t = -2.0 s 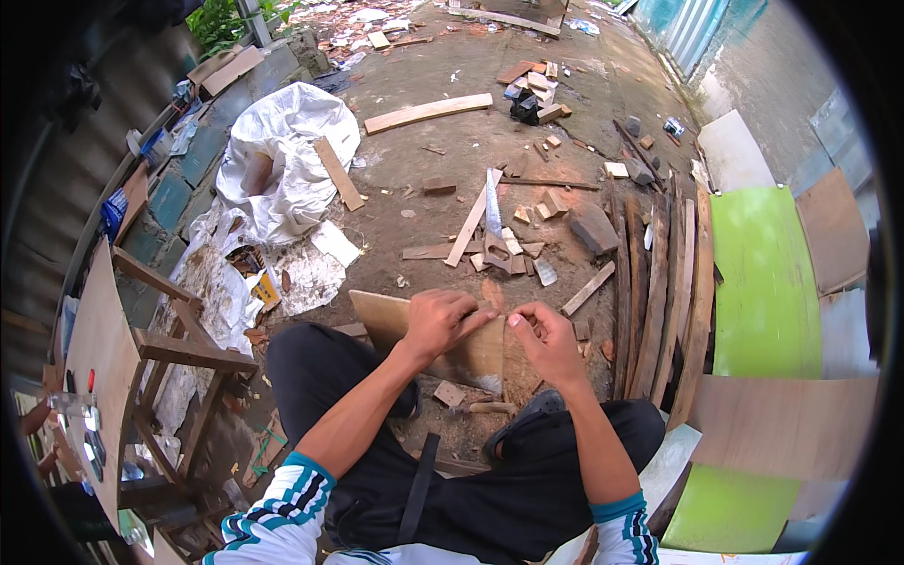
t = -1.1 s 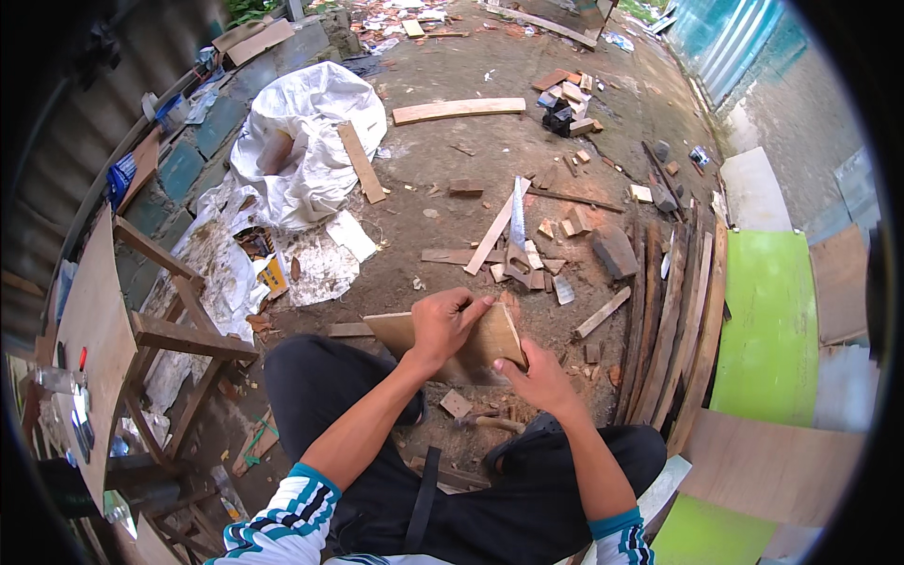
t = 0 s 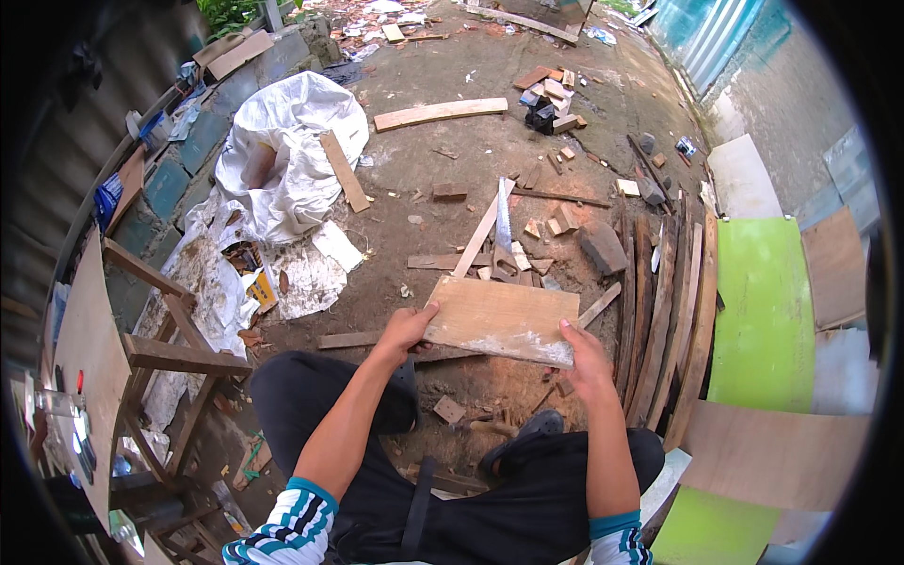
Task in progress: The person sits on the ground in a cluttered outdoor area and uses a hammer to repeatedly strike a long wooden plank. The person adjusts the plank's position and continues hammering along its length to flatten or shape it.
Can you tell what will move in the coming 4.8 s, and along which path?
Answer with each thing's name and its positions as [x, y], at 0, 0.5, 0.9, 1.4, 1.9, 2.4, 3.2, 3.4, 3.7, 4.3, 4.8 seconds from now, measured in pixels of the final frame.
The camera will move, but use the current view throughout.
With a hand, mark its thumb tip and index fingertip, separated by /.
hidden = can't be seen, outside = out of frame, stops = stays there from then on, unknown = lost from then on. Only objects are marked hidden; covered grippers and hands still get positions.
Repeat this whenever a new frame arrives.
small rectangular plywood board: [501, 321] [433, 326] [400, 265] [397, 243] stops
long thin dark wooden stick: [626, 322] [626, 322] [626, 322] [626, 322] [626, 322] [626, 322] [618, 362] [617, 365] [617, 358] [667, 362] [631, 348]
left hand: [435, 302]/[433, 327] [401, 314]/[403, 337] [385, 277]/[385, 286] [466, 303]/[462, 319] [553, 356]/[542, 358] [595, 387]/[591, 389] [538, 444]/[520, 437] [536, 442]/[519, 433] [544, 446]/[528, 434] [593, 430]/[583, 412] [645, 385]/[669, 328]
right hand: [564, 321]/[551, 323] [537, 348]/[558, 321] [539, 369]/[553, 342] [549, 384]/[564, 356] [558, 419]/[570, 404] [571, 461]/[581, 456] [588, 450]/[605, 446] [591, 443]/[606, 444] [588, 443]/[599, 447] [663, 454]/[668, 461] [697, 445]/[719, 446]

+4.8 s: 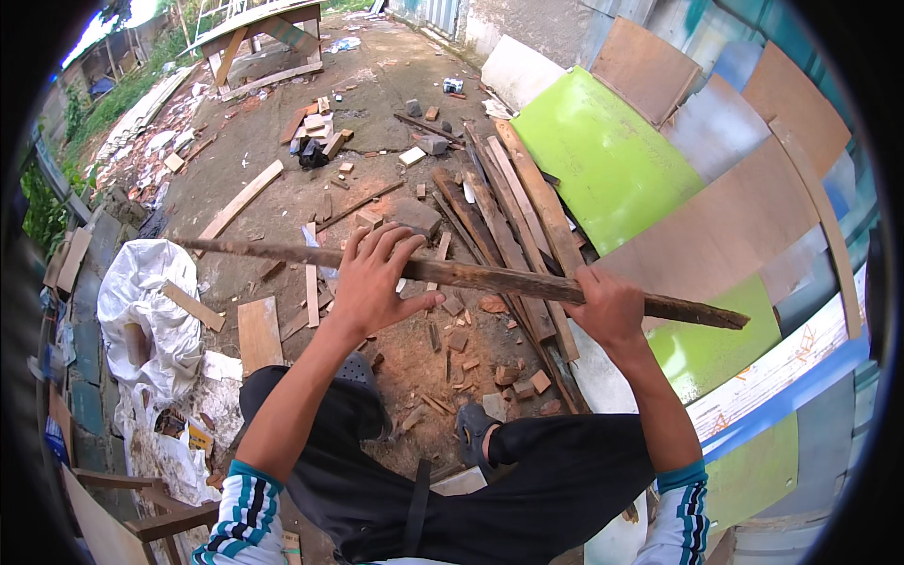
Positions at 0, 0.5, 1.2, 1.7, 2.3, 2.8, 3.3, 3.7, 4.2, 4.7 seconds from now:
long thin dark wooden stick: [459, 274] [412, 290] [421, 311] [436, 320] [439, 309] [443, 289] [493, 311] [510, 310] [493, 290] [493, 290]
long wide wooden plank with angled end: [541, 194] [541, 194] [541, 194] [541, 194] [541, 194] [541, 194] [541, 194] [541, 194] [541, 194] [608, 214]
left hand: [440, 294]/[418, 240] [387, 311]/[354, 291] [450, 356]/[446, 311] [396, 276]/[399, 284] [445, 293]/[448, 304] [455, 286]/[449, 308] [463, 316]/[469, 321] [473, 314]/[475, 327] stops
right hand: [565, 300]/[583, 285] [497, 304]/[525, 276] [476, 331]/[510, 333] [482, 340]/[508, 338] [507, 368]/[523, 366] [509, 360]/[527, 361] [531, 376]/[547, 377] [538, 375]/[551, 373] [565, 346]/[572, 352] [578, 309]/[579, 314]

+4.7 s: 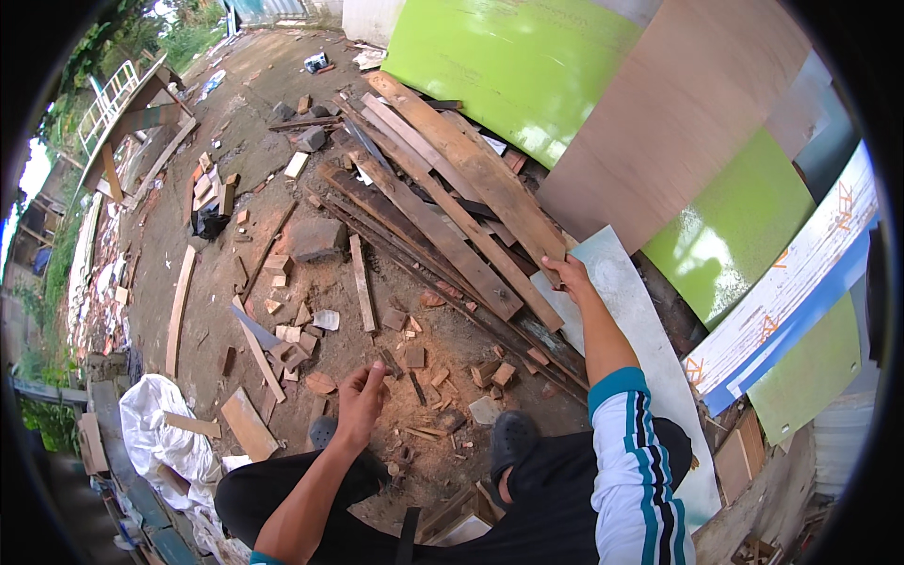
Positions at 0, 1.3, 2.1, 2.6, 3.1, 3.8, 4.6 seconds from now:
long wide wooden plank with angled end: [473, 162] [461, 322] [284, 266] [223, 372] [214, 432] [202, 469] [203, 460]
left hand: [379, 362]/[390, 372] [396, 237]/[462, 251] [193, 305]/[256, 266] [197, 403]/[210, 372] [178, 489]/[182, 428] [165, 481]/[184, 471] [177, 483]/[183, 450]
right hand: [544, 257]/[550, 258] outside [507, 509]/[550, 454] [425, 398]/[436, 388] [324, 410]/[308, 376] [334, 458]/[311, 425] [348, 433]/[339, 408]

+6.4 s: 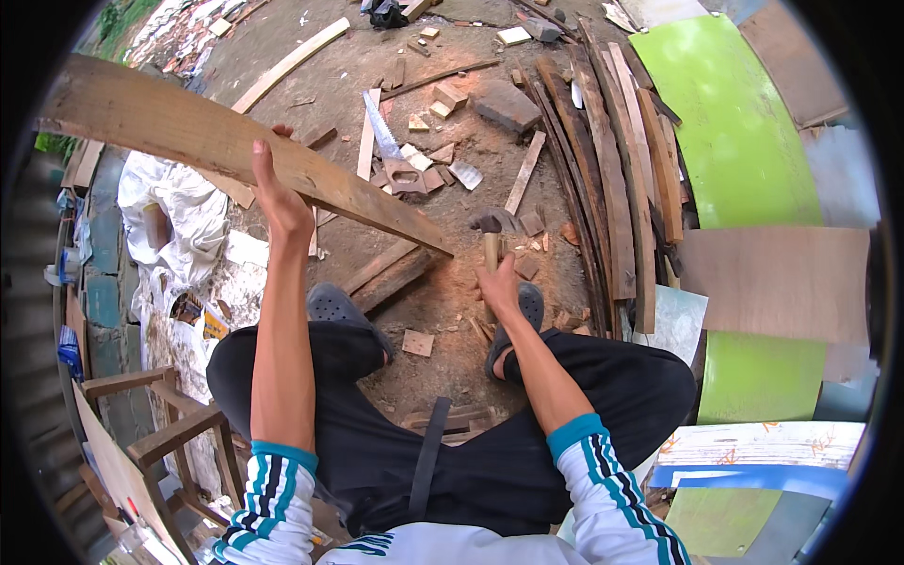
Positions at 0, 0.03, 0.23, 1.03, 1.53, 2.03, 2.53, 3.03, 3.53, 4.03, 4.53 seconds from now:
long wide wooden plank with angled end: [275, 160] [275, 155] [288, 134] [286, 128] [307, 123] [312, 117] [283, 130] [277, 153] [282, 143] [284, 136] [269, 160]
claw hammer with wooden handle: [492, 247] [489, 246] [476, 257] [452, 235] [458, 240] [464, 236] [475, 246] [470, 256] [483, 253] [464, 254] [467, 244]
left hand: [258, 145]/[275, 130] [261, 139]/[280, 125] [280, 118]/[296, 108] [290, 110]/[295, 105] [318, 102]/[315, 97] [325, 99]/[323, 96] [295, 116]/[296, 109] [269, 132]/[278, 122] [281, 125]/[289, 114] [287, 121]/[293, 108] [255, 149]/[260, 125]
right hand: [481, 267]/[492, 259] [479, 265]/[490, 258] [473, 271]/[486, 257] [450, 252]/[457, 232] [462, 257]/[470, 241] [466, 256]/[473, 242] [464, 262]/[468, 263] [457, 250]/[460, 256] [468, 255]/[470, 260] [466, 273]/[473, 267] [455, 257]/[459, 260]

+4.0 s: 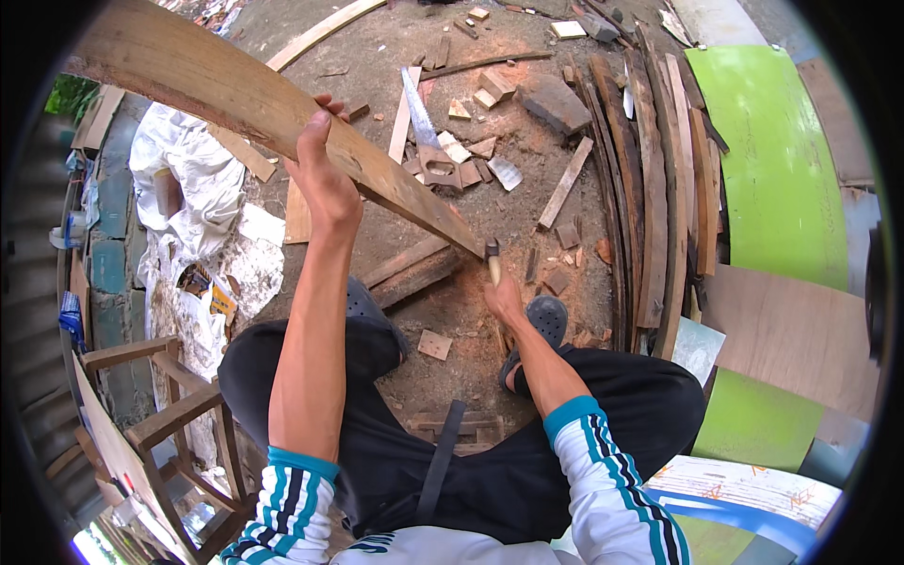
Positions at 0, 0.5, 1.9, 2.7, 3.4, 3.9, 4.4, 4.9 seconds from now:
long wide wooden plank with angled end: [311, 133] [292, 159] [285, 187] [330, 262] [351, 264] [347, 261] stops
claw hammer with wooden handle: [493, 263] [498, 255] [553, 228] [517, 252] [507, 253] [517, 267] [495, 272] [515, 278]
left hand: [316, 117]/[324, 96] [274, 147]/[283, 113] [238, 172]/[257, 142] [248, 269]/[265, 274] [270, 264]/[276, 278] [428, 235]/[415, 220] [433, 235]/[421, 225] [437, 232]/[425, 222]
right hand: [492, 283]/[500, 277] [484, 267]/[487, 270] [530, 237]/[534, 235] [497, 256]/[512, 264] [486, 245]/[494, 244] [492, 274]/[506, 279] [472, 277]/[478, 283] [484, 272]/[488, 280]

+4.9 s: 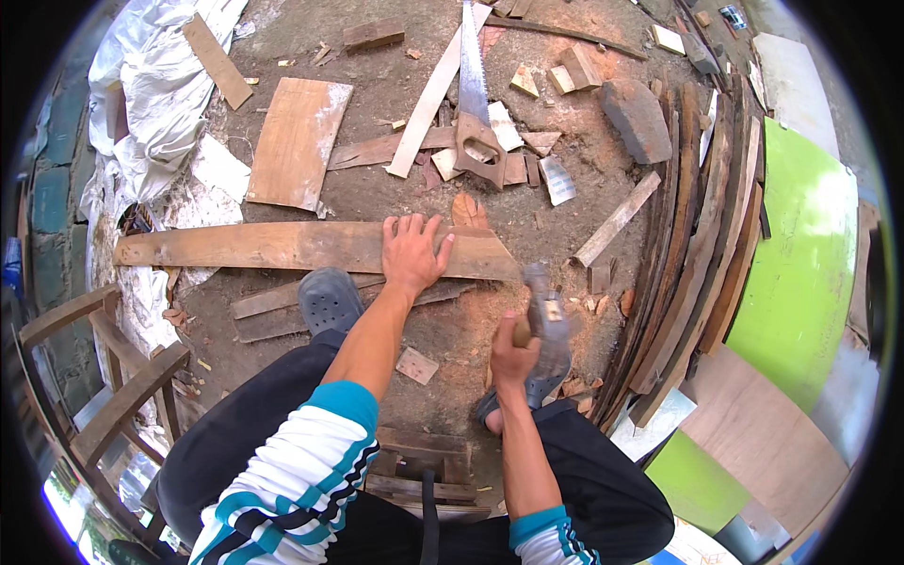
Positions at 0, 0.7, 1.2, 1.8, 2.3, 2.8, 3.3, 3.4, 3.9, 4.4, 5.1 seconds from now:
long wide wooden plank with angled end: [318, 246] [312, 247] [304, 243] [361, 239] [396, 250] [396, 251] [393, 251] [394, 253] [394, 254] [403, 250] [401, 250]
claw hammer with wooden handle: [534, 325] [517, 300] [623, 390] [587, 378] [575, 375] [525, 309] [534, 306] [539, 329] [519, 295] [522, 330] [511, 314]
left hand: [450, 237]/[437, 217] [445, 237]/[436, 218] [387, 207]/[375, 195] [431, 227]/[399, 207] [449, 238]/[428, 215] [455, 242]/[434, 219] [447, 242]/[428, 219] [446, 242]/[427, 219] [443, 244]/[424, 222] [453, 240]/[435, 218] [449, 236]/[434, 208]
right hand: [501, 309]/[499, 314] [499, 313]/[502, 322] [596, 416]/[606, 432] [573, 401]/[585, 400] [556, 392]/[564, 399] [513, 316]/[513, 330] [507, 311]/[506, 328] [510, 324]/[505, 343] [495, 302]/[490, 317] [495, 325]/[496, 334] [497, 325]/[503, 333]

